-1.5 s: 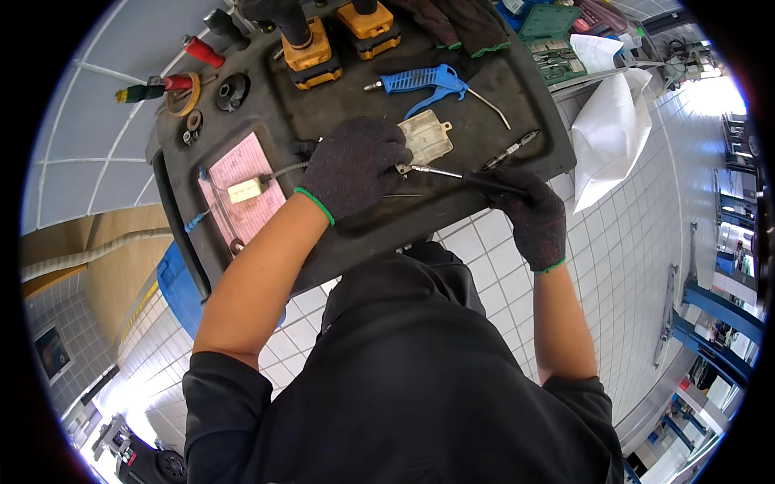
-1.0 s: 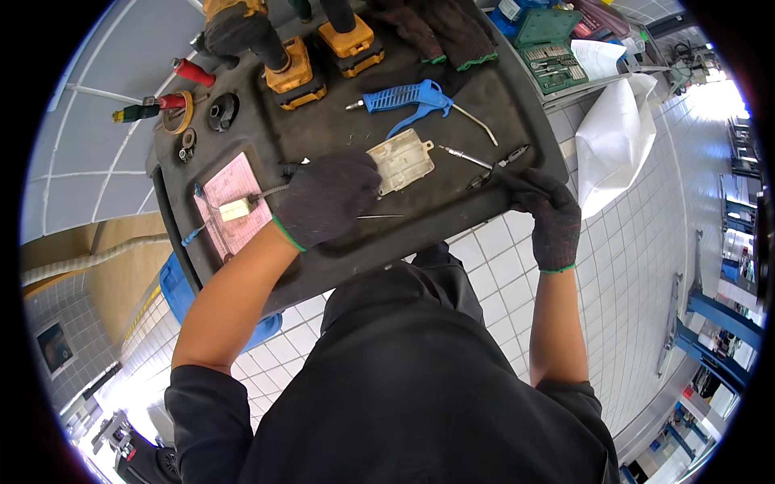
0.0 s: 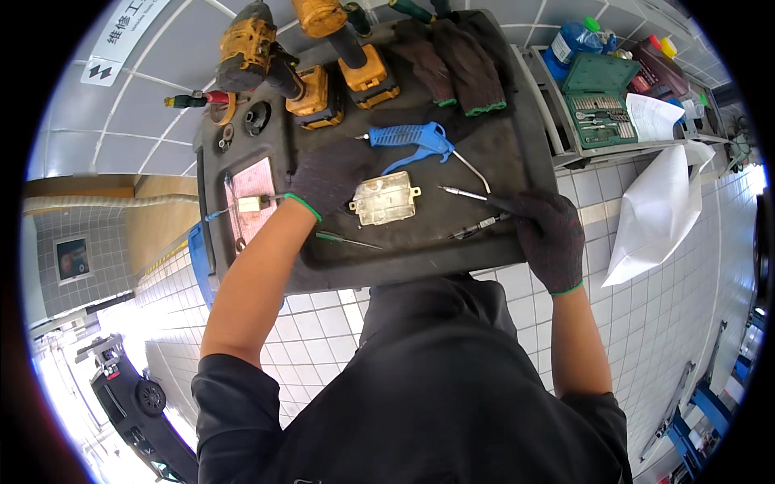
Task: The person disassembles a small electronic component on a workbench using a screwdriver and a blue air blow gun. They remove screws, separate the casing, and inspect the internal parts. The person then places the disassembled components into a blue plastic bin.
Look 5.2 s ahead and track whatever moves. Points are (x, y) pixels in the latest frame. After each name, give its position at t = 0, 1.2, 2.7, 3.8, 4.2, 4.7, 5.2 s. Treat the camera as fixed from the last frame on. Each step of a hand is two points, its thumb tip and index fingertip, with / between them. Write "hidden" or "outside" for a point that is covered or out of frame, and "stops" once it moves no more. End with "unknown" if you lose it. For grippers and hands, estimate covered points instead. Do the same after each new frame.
black-handled screwdriver: (490, 200) (483, 200) (461, 203) stops
beige cover plate: hidden hidden hidden hidden (330, 241) (284, 234) (248, 228)
silver metal casing: (385, 198) (385, 198) (356, 195) (352, 236) (365, 248) (390, 230) (394, 207)
black electronic module with cables: hidden hidden hidden hidden hidden (388, 229) (395, 207)
left hand: (363, 167)/(366, 159) (226, 139)/(227, 125) (350, 242)/(346, 165) (361, 276)/(372, 247) (339, 255)/(346, 234) (260, 233)/(276, 214) (229, 237)/(238, 222)
right hand: (529, 219)/(519, 201) (536, 223)/(525, 191) (341, 239)/(349, 150) (336, 275)/(343, 211) (352, 277)/(358, 215) (395, 260)/(409, 201) (423, 233)/(416, 185)

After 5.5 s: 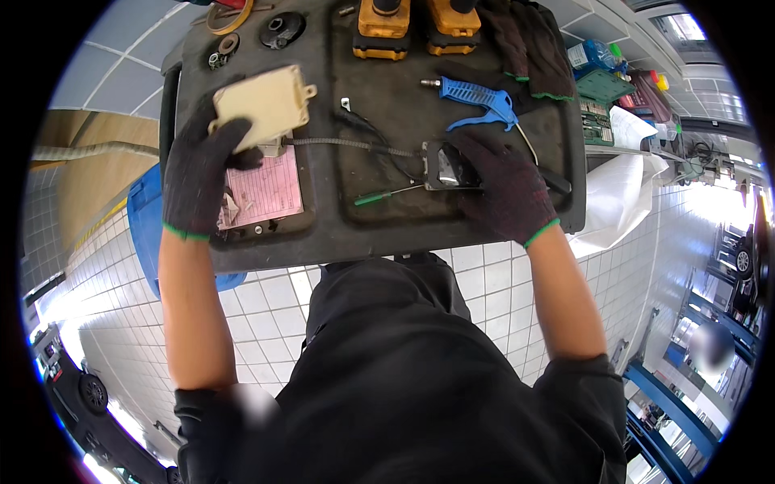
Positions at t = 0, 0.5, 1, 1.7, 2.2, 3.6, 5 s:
black-handled screwdriver: (552, 179) (552, 179) (552, 179) (552, 179) (552, 179) (539, 182) (525, 186)
beige cover plate: (260, 108) (307, 87) stops
silver metal casing: (448, 166) (465, 167) (485, 168) (496, 162) (475, 181) (457, 158) (455, 157)
black electronic module with cables: (452, 166) (467, 163) (483, 166) (482, 158) (463, 177) (454, 158) (453, 157)
left hand: (243, 120)/(243, 92) (372, 181)/(393, 116) (422, 197)/(455, 113) (440, 191)/(456, 120) (435, 190)/(430, 168) (430, 188)/(437, 129) (435, 185)/(438, 130)
right hand: (470, 196)/(461, 141) (468, 200)/(477, 122) (464, 203)/(495, 119) (459, 195)/(490, 109) (444, 212)/(467, 135) (551, 198)/(545, 183) (539, 202)/(529, 185)

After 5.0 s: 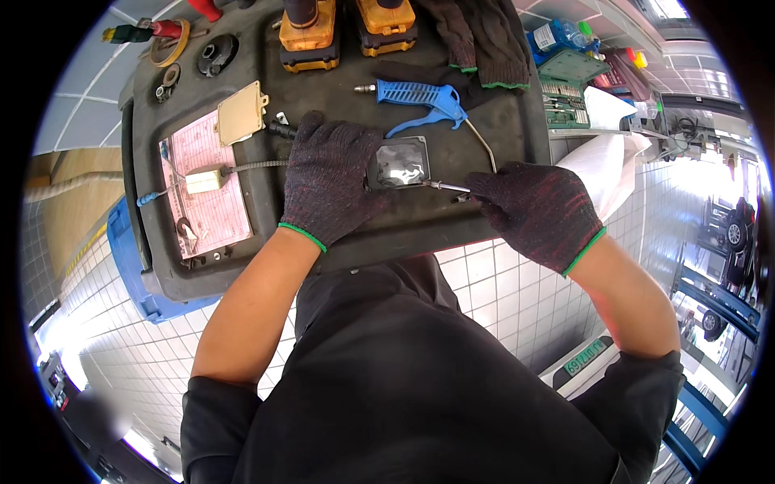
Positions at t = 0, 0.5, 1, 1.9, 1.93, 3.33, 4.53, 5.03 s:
black-handled screwdriver: (472, 191) (459, 200) (446, 206) (433, 148) (429, 146) (417, 168) (499, 164) (506, 179)
silver metal casing: (401, 163) (401, 164) (418, 161) (398, 165) (398, 165) (398, 159) (397, 163) (385, 166)
left hand: (382, 195)/(379, 138) (383, 196)/(381, 135) (400, 198)/(410, 151) (368, 200)/(357, 172) (370, 198)/(357, 168) (376, 191)/(361, 153) (362, 150)/(355, 146) (239, 241)/(248, 236)
right hand: (495, 205)/(483, 186) (472, 217)/(468, 196) (457, 223)/(451, 199) (464, 165)/(443, 144) (456, 161)/(434, 140) (432, 181)/(428, 157) (509, 179)/(505, 155) (407, 200)/(389, 133)

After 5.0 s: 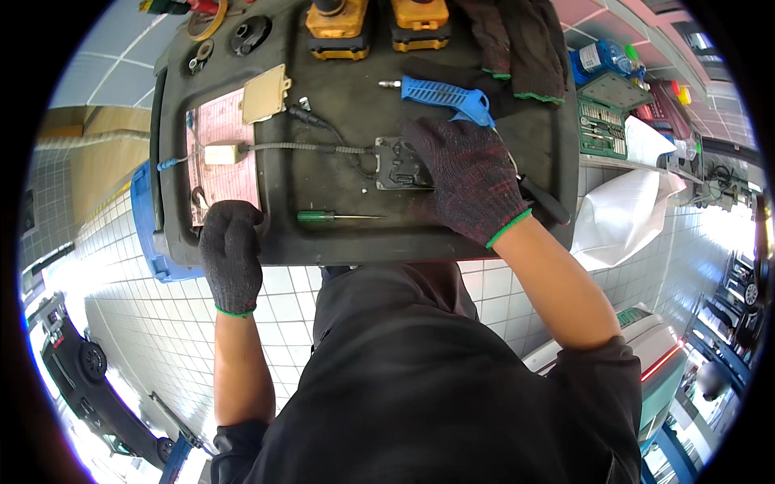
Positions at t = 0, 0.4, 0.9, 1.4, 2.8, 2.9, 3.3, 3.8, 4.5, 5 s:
silver metal casing: (402, 165) (399, 165) (348, 187) (326, 238) (144, 410) (143, 387) (171, 350) (198, 354) (174, 324) (163, 307)
black electronic module with cables: (402, 163) (399, 164) (347, 183) (326, 235) (145, 411) (144, 389) (172, 351) (198, 355) (173, 322) (161, 304)
blue bin lid: (148, 227) (148, 227) (148, 227) (148, 227) (148, 227) (148, 227) (148, 227) (148, 227) (100, 265) (90, 270)
left hand: (245, 218)/(255, 215) (263, 216)/(273, 208) (278, 180)/(296, 180) (240, 219)/(261, 209) (105, 386)/(103, 386) (107, 363)/(105, 359) (147, 322)/(150, 316) (171, 279)/(175, 273) (153, 347)/(151, 346) (118, 268)/(120, 260)
right hand: (421, 203)/(410, 131) (415, 176)/(390, 127) (371, 226)/(334, 109) (345, 268)/(306, 148) (132, 413)/(123, 386) (133, 393)/(123, 363) (163, 351)/(158, 329) (197, 366)/(192, 332) (227, 352)/(231, 341) (151, 299)/(157, 285)

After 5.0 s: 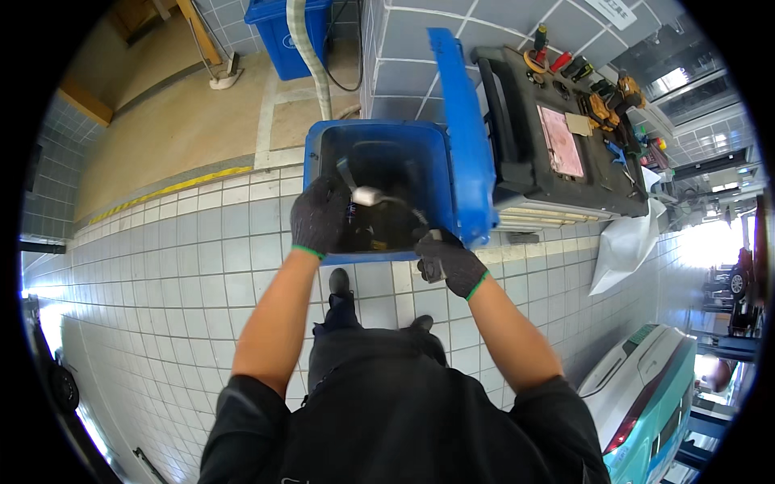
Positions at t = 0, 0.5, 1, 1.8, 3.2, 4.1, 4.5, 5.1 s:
silver metal casing: (431, 260) (444, 243) (440, 237) (447, 228) (429, 233) (428, 230) (424, 230) (407, 241)
black electronic module with cables: (429, 257) (434, 240) (431, 234) (438, 220) (393, 228) (391, 208) (412, 226) (390, 220)
left hand: (350, 196)/(348, 191) (411, 217)/(432, 182) (433, 223)/(432, 206) (437, 217)/(436, 196) (378, 211)/(397, 210) (373, 181)/(390, 179) (411, 225)/(420, 192) (382, 230)/(400, 217)
right hand: (419, 247)/(416, 237) (431, 242)/(429, 221) (427, 241)/(422, 223) (434, 225)/(440, 209) (425, 207)/(430, 180) (411, 232)/(431, 189) (417, 204)/(419, 192) (414, 242)/(412, 212)

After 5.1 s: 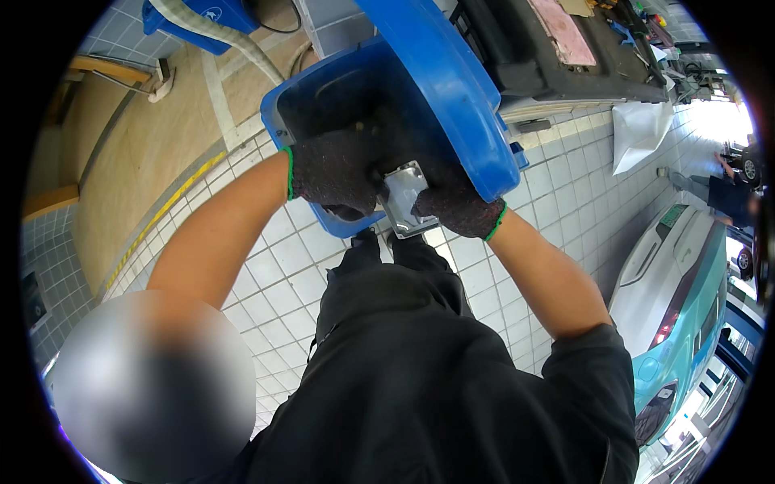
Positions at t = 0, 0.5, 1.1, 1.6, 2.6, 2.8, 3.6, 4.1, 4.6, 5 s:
silver metal casing: (407, 198) (410, 182) (416, 170) (411, 151) hidden hidden hidden hidden hidden hidden
black electronic module with cables: (378, 184) (374, 180) (348, 154) (292, 138) (352, 190) (393, 165) (373, 169) (382, 170) (387, 166) (382, 138)
left hand: (371, 203)/(389, 172) (376, 199)/(383, 182) (316, 173)/(347, 162) (273, 174)/(281, 139) (319, 168)/(322, 94) (370, 170)/(361, 111) (342, 191)/(343, 140) (358, 200)/(372, 164) (350, 186)/(363, 161) (346, 184)/(351, 139)
right hand: (416, 197)/(402, 161) (411, 169)/(409, 143) (424, 151)/(423, 133) (432, 157)/(428, 134) (363, 197)/(349, 151) (388, 204)/(374, 150) (370, 202)/(374, 156) (384, 194)/(383, 152) (388, 172)/(380, 129) (391, 157)/(386, 113)

